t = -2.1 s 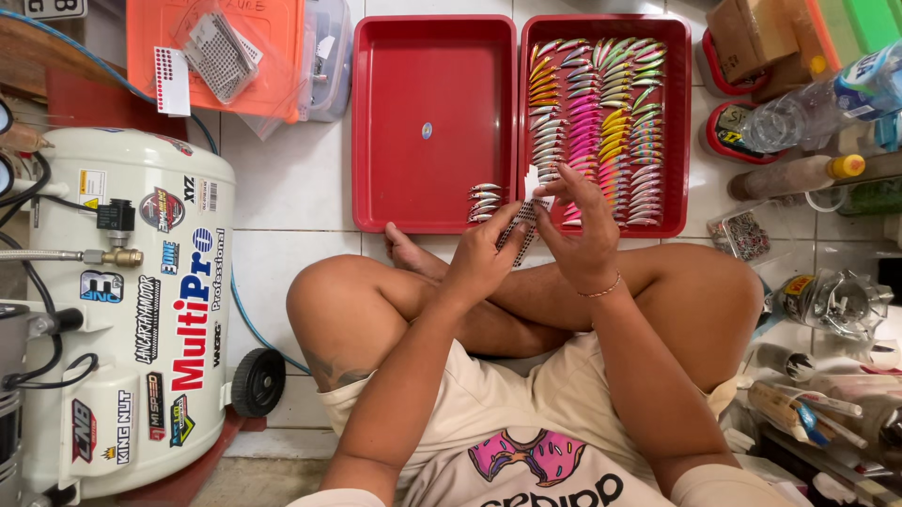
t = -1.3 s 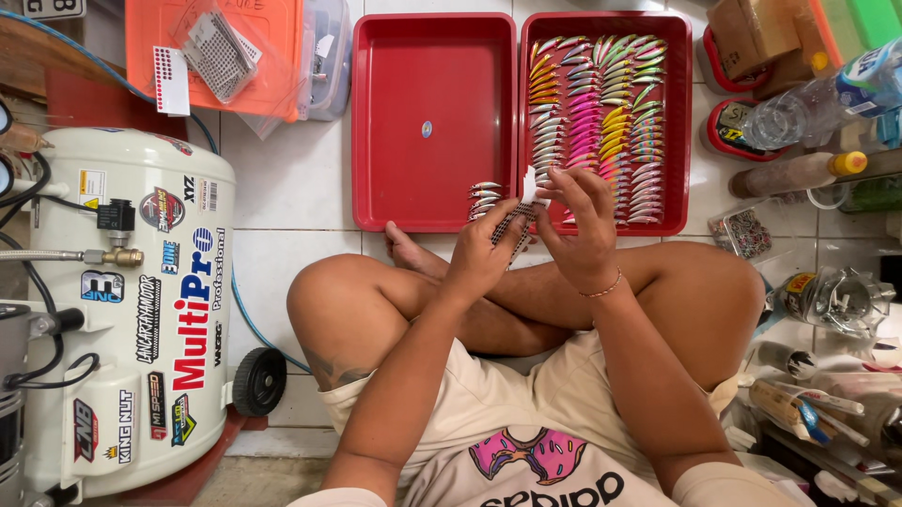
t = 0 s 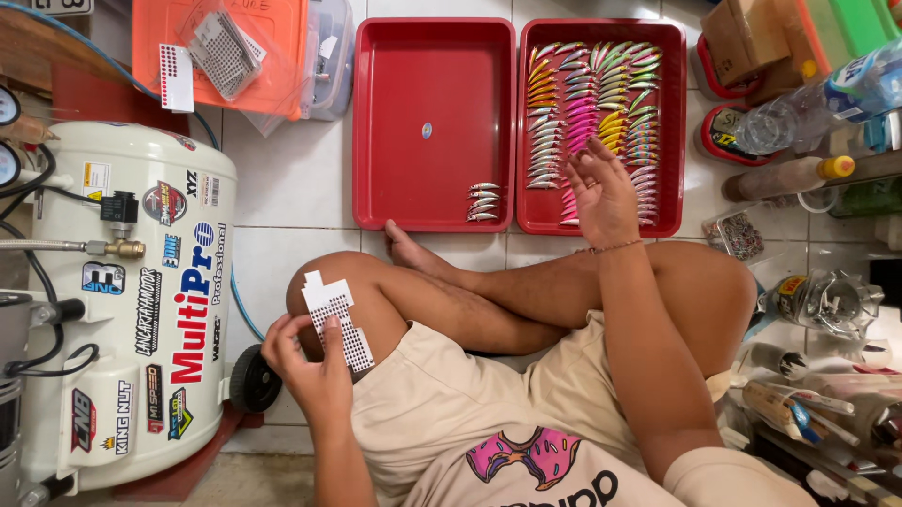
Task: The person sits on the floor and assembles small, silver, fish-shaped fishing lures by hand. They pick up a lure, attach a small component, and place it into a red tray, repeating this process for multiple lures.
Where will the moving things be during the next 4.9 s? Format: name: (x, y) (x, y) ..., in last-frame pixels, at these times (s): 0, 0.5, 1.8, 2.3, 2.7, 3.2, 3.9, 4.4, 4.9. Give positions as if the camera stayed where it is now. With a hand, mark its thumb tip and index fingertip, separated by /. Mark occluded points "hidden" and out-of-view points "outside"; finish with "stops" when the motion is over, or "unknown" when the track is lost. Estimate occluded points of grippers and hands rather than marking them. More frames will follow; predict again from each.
silver fish-shaped lure: (543, 184) (543, 187) (494, 202) (495, 199) (491, 199) (498, 199) (510, 206) stops
left hand: (332, 321)/(314, 321) (460, 249)/(444, 227) (494, 201)/(510, 205) (494, 201)/(508, 189) (486, 201)/(501, 189) (497, 204)/(507, 190) (516, 212)/(520, 200) (524, 217)/(528, 208) (522, 222)/(528, 213)
right hand: (585, 159)/(592, 142) (558, 189)/(564, 187) (550, 194)/(552, 187) (523, 197)/(528, 186) (520, 197)/(527, 185) (523, 200)/(525, 196) (523, 204)/(528, 198) (520, 208)/(527, 199) (527, 207)/(528, 204)

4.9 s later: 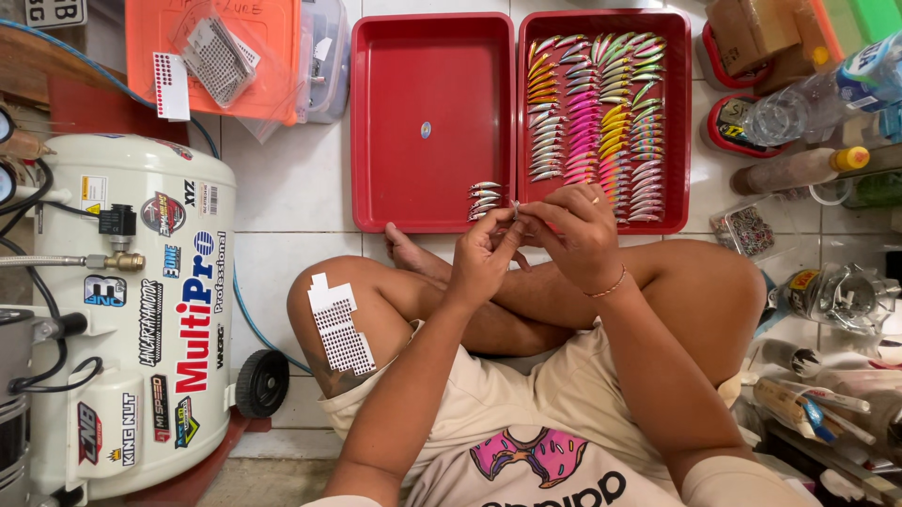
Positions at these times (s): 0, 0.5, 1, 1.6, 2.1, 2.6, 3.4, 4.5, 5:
silver fish-shaped lure: (513, 210) (503, 211) (500, 212) (498, 212) (511, 210) (517, 211) (515, 211) (496, 175) (471, 169)
left hand: (520, 225)/(526, 215) (501, 209)/(515, 202) (492, 209)/(507, 199) (498, 211)/(502, 198) (518, 222)/(518, 201) (524, 225)/(520, 208) (526, 226)/(523, 207) (472, 181)/(472, 178) (457, 176)/(457, 175)
right hand: (524, 210)/(525, 207) (540, 200)/(539, 193) (530, 208)/(530, 207) (530, 207)/(531, 208) (523, 214)/(528, 208) (520, 220)/(527, 214) (519, 216)/(522, 215) (554, 165)/(558, 154) (560, 180)/(565, 171)

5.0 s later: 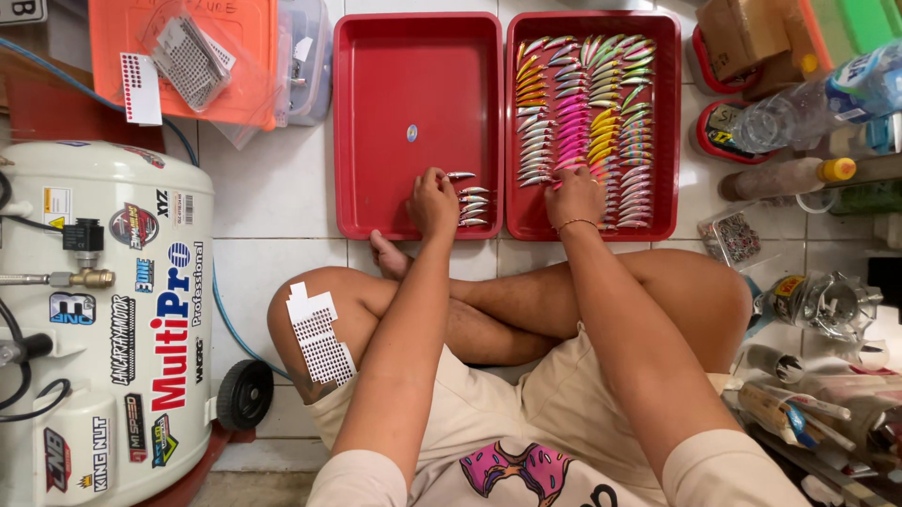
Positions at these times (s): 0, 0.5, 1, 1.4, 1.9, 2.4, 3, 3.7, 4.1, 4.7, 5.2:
silver fish-shaped lure: (459, 175) (473, 182) (471, 188) stops
silver fish-shaped lure: (536, 180) (530, 181) (499, 218) (475, 308) (462, 280) (467, 274) (469, 269) (491, 280) (499, 289) (508, 283) (502, 277)
left hand: (444, 182)/(444, 181) (450, 193)/(456, 191) (487, 177)/(513, 199) (489, 258)/(497, 250) (491, 241)/(494, 225) (493, 243)/(495, 229) (486, 240)/(493, 227) (513, 252)/(511, 237) (514, 253)/(512, 239) stops
right hand: (550, 186)/(555, 176) (547, 188)/(554, 187) (522, 181)/(522, 178) (546, 248)/(565, 214) (533, 229)/(543, 196) (512, 235)/(522, 217) (512, 237)/(517, 231) (516, 237)/(520, 231) (514, 241)/(520, 235) (517, 240)/(518, 238) (539, 237)/(533, 230)

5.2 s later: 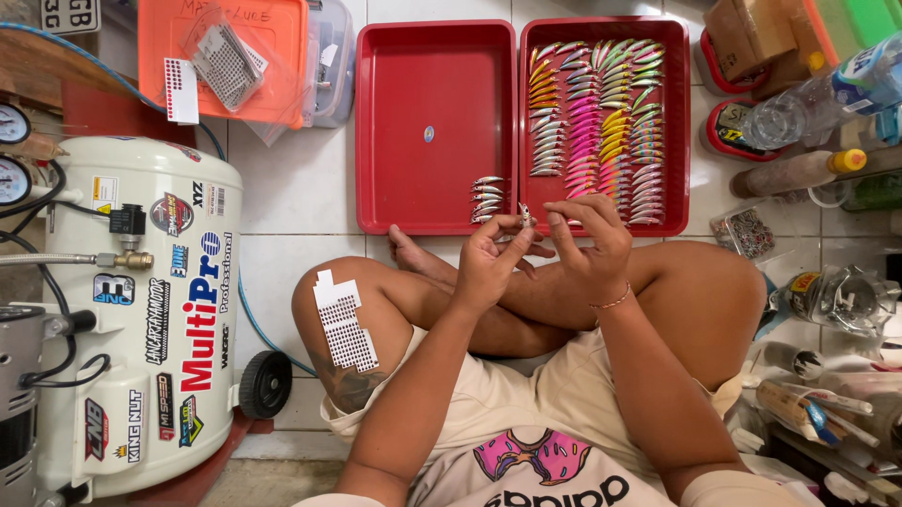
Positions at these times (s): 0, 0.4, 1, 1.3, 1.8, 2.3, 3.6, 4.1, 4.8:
silver fish-shaped lure: (524, 217) (505, 212) (511, 213) (515, 217) (522, 220) (523, 218) (515, 210) (516, 189) (480, 166)
left hand: (531, 231)/(533, 224) (509, 215)/(515, 208) (512, 220)/(522, 198) (521, 224)/(529, 204) (533, 227)/(536, 212) (535, 228)/(541, 214) (515, 215)/(517, 203) (493, 197)/(492, 195) (465, 176)/(465, 175)
right hand: (555, 212)/(549, 205) (535, 220)/(538, 214) (544, 211)/(545, 212) (541, 212)/(541, 210) (529, 225)/(532, 217) (528, 221)/(533, 216) (528, 220)/(531, 216) (551, 185)/(556, 165) (559, 175)/(565, 170)

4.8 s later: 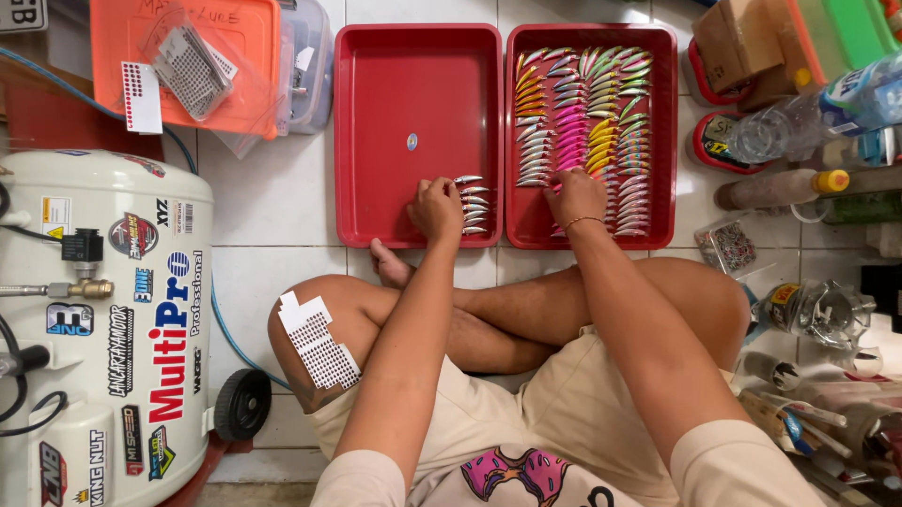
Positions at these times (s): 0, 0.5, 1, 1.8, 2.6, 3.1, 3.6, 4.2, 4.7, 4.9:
silver fish-shaped lure: (467, 179) (473, 185) (471, 202) stops
silver fish-shaped lure: (533, 182) (532, 185) (507, 243) (487, 265) (487, 262) (499, 266) (511, 272) (510, 271) (511, 266) (502, 262)
left hand: (451, 189)/(451, 188) (446, 192)/(447, 181) (486, 215)/(517, 237) (501, 257)/(503, 238) (497, 254)/(497, 239) (509, 259)/(508, 246) (517, 262)/(517, 252) (513, 264)/(514, 252) (518, 263)/(519, 254) (510, 256)/(513, 243)
right hand: (547, 189)/(553, 183) (547, 191)/(552, 190) (528, 210)/(528, 209) (528, 237)/(546, 217) (519, 248)/(522, 244) (529, 243)/(533, 241) (517, 251)/(524, 244) (518, 251)/(520, 249) (531, 252)/(529, 249) (546, 242)/(544, 244)

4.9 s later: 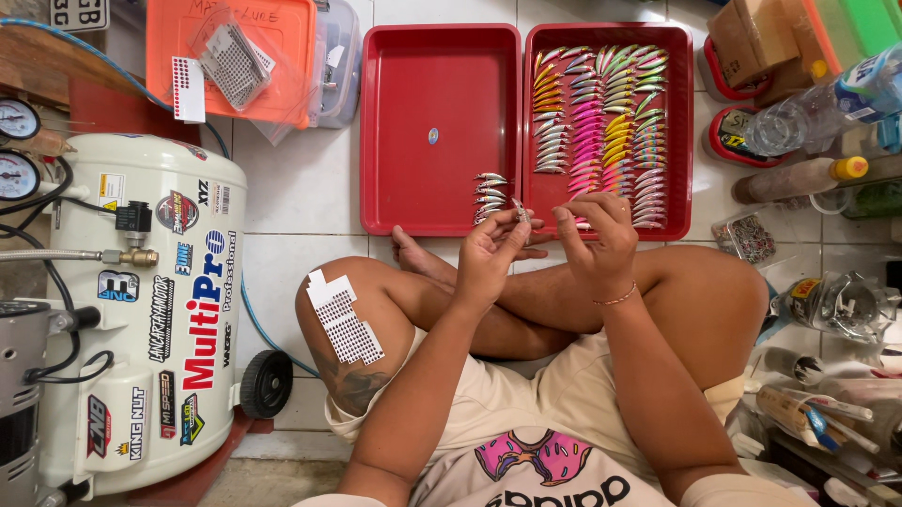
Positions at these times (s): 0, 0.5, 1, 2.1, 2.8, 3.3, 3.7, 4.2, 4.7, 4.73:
silver fish-shaped lure: (520, 213) (511, 210) (519, 216) (531, 218) (531, 215) (528, 213) (517, 213) (523, 196) (483, 152) (483, 156)
left hand: (527, 223)/(530, 212) (521, 220)/(521, 205) (521, 222)/(525, 201) (537, 229)/(535, 210) (537, 230)/(537, 213) (533, 229)/(537, 211) (519, 216)/(519, 204) (498, 205)/(496, 201) (465, 162)/(463, 163) (465, 165)/(463, 166)
right hand: (561, 207)/(559, 209) (539, 218)/(543, 217) (549, 214)/(549, 214) (536, 226)/(542, 216) (531, 220)/(536, 217) (531, 219)/(536, 212) (527, 224)/(534, 220) (562, 198)/(567, 177) (564, 178)/(568, 175) (564, 178)/(568, 174)

